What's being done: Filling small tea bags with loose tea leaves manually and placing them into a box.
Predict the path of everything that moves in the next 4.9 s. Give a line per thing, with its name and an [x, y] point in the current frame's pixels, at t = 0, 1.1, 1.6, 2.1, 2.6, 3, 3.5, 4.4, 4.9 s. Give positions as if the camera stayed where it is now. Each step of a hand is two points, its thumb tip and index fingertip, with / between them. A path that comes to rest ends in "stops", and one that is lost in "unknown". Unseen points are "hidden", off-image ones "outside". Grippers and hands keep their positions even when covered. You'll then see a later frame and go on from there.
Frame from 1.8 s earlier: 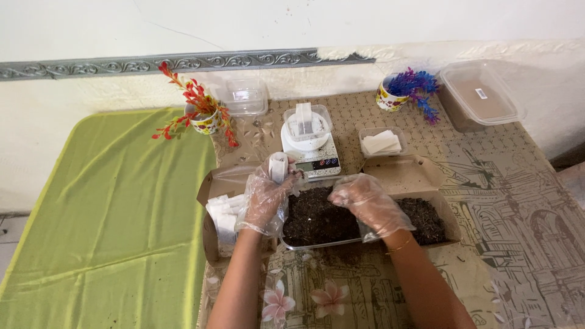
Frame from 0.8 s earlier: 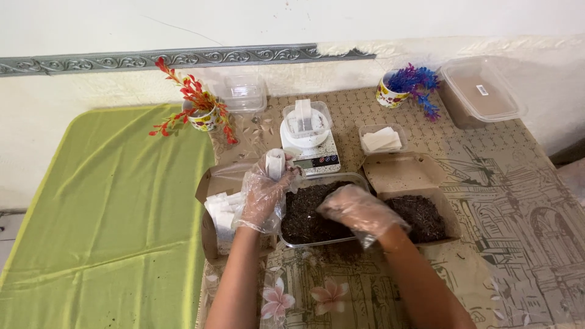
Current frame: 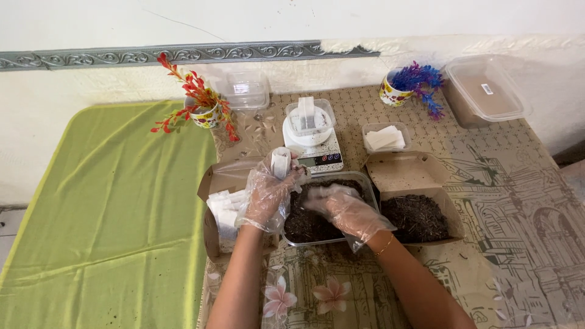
small white tea bag: [281, 163] [283, 163] [289, 165] [315, 186] [329, 201] [322, 193] [308, 176] [306, 171] [324, 190]
left hand: [306, 169]/[297, 156] [307, 168]/[298, 157] [311, 172]/[305, 160] [326, 199]/[328, 191] [338, 221]/[338, 209] [333, 213]/[333, 203] [333, 188]/[323, 180] [330, 186]/[326, 179] [348, 213]/[344, 204]
right hand: [331, 213]/[329, 205] [330, 230]/[319, 210] [327, 231]/[323, 220] [342, 209]/[338, 203] [342, 196]/[335, 189] [346, 195]/[333, 179] [333, 197]/[330, 178] [337, 189]/[333, 180] [332, 186]/[339, 183]

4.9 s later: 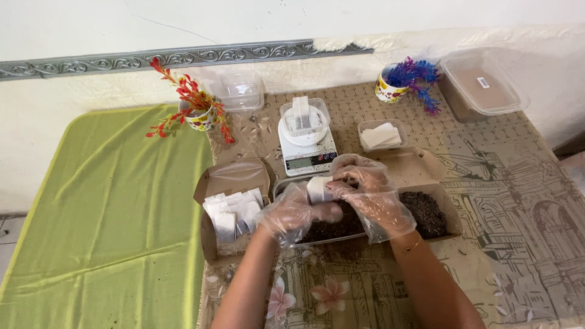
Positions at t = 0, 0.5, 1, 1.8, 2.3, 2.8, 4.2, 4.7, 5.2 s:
small white tea bag: [318, 189] [320, 184] [319, 194] [303, 175] [287, 165] [287, 165] [286, 163] stops
left hand: [342, 211]/[339, 202] [341, 193]/[335, 195] [355, 213]/[347, 194] [319, 179]/[327, 176] [303, 161]/[308, 154] [296, 161]/[305, 152] [297, 156]/[304, 144] stops
right hand: [325, 185]/[332, 181] [326, 180]/[335, 176] [328, 184]/[325, 185] [340, 183]/[345, 172] [324, 186]/[325, 181] [342, 186]/[334, 183] [337, 186]/[334, 183] [313, 198]/[314, 194] [336, 182]/[332, 178]

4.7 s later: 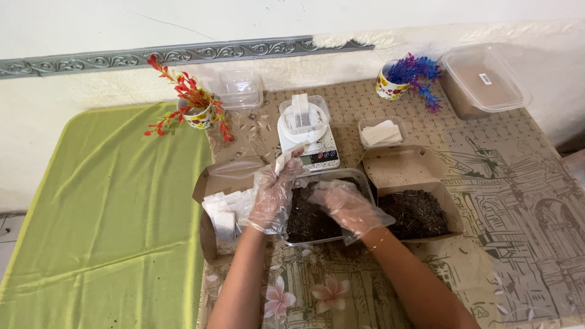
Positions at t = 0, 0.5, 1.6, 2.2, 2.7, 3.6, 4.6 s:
right hand: [313, 197]/[314, 193] [335, 181]/[332, 177] [316, 195]/[315, 196] [335, 186]/[333, 194] [384, 187]/[385, 195] [336, 199]/[343, 201] [312, 198]/[310, 199]

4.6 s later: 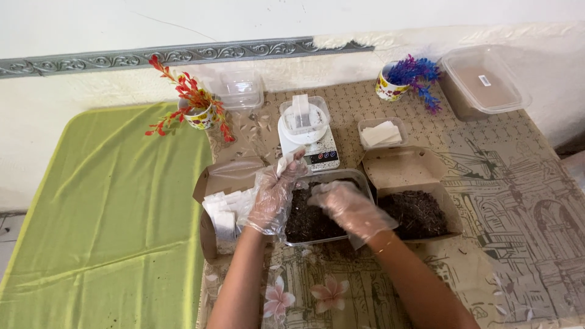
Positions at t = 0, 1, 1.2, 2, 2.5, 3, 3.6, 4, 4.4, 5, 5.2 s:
small white tea bag: [284, 164] [296, 176] [303, 181] [308, 188] [320, 196] [318, 196] [308, 186] [320, 188] stops
left hand: [296, 159]/[302, 150] [323, 181]/[319, 181] [328, 189]/[323, 187] [329, 206]/[317, 192] [342, 220]/[330, 206] [345, 217]/[331, 203] [333, 201]/[330, 196] [334, 207]/[332, 201] [336, 208]/[329, 193] [337, 205]/[342, 199] [331, 196]/[337, 194]
right hand: [312, 197]/[310, 199] [331, 206]/[326, 203] [339, 206]/[334, 201] [346, 202]/[336, 192] [332, 202]/[323, 190] [340, 199]/[320, 187] [327, 193]/[325, 173] [328, 184]/[330, 177] [329, 181]/[329, 177] [330, 183]/[327, 178] [334, 185]/[329, 177]

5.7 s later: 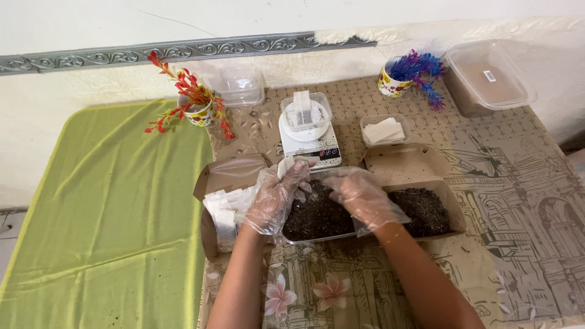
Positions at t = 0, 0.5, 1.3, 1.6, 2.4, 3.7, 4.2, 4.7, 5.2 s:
small white tea bag: [286, 167] [281, 165] [277, 163] [278, 164] [276, 163] [280, 167] [302, 183] [319, 195] [318, 198]
left hand: [305, 165]/[311, 165] [306, 160]/[306, 160] [300, 158]/[300, 157] [296, 159]/[306, 156] [295, 157]/[297, 154] [300, 160]/[304, 158] [329, 194]/[319, 193] [332, 214]/[320, 207] [334, 217]/[321, 212]
right hand: [324, 184]/[323, 184] [302, 194]/[307, 186] [318, 186]/[319, 184] [289, 207]/[283, 206] [352, 191]/[348, 185] [321, 190]/[321, 189] [342, 195]/[335, 188] [344, 200]/[337, 195] [339, 205]/[336, 205]

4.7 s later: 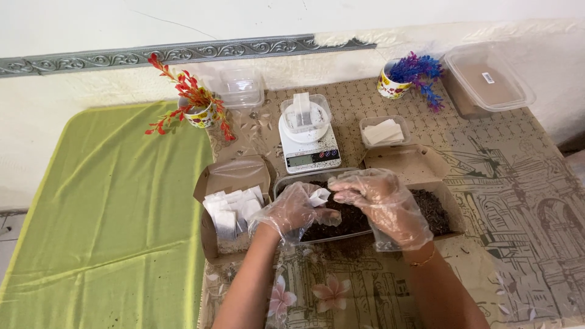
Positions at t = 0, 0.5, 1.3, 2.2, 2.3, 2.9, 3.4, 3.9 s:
small white tea bag: [319, 196] [318, 200] [286, 169] stops
left hand: [333, 215]/[320, 209] [334, 218]/[321, 213] [311, 170]/[308, 157] [311, 169]/[306, 157] [312, 167]/[308, 159] [308, 172]/[303, 159] stops
right hand: [344, 202]/[337, 197] [339, 206]/[336, 206] [345, 213]/[333, 202] [325, 210]/[324, 213] [320, 210]/[320, 215] [313, 223]/[307, 213] [300, 204]/[300, 193] [322, 194]/[319, 193]

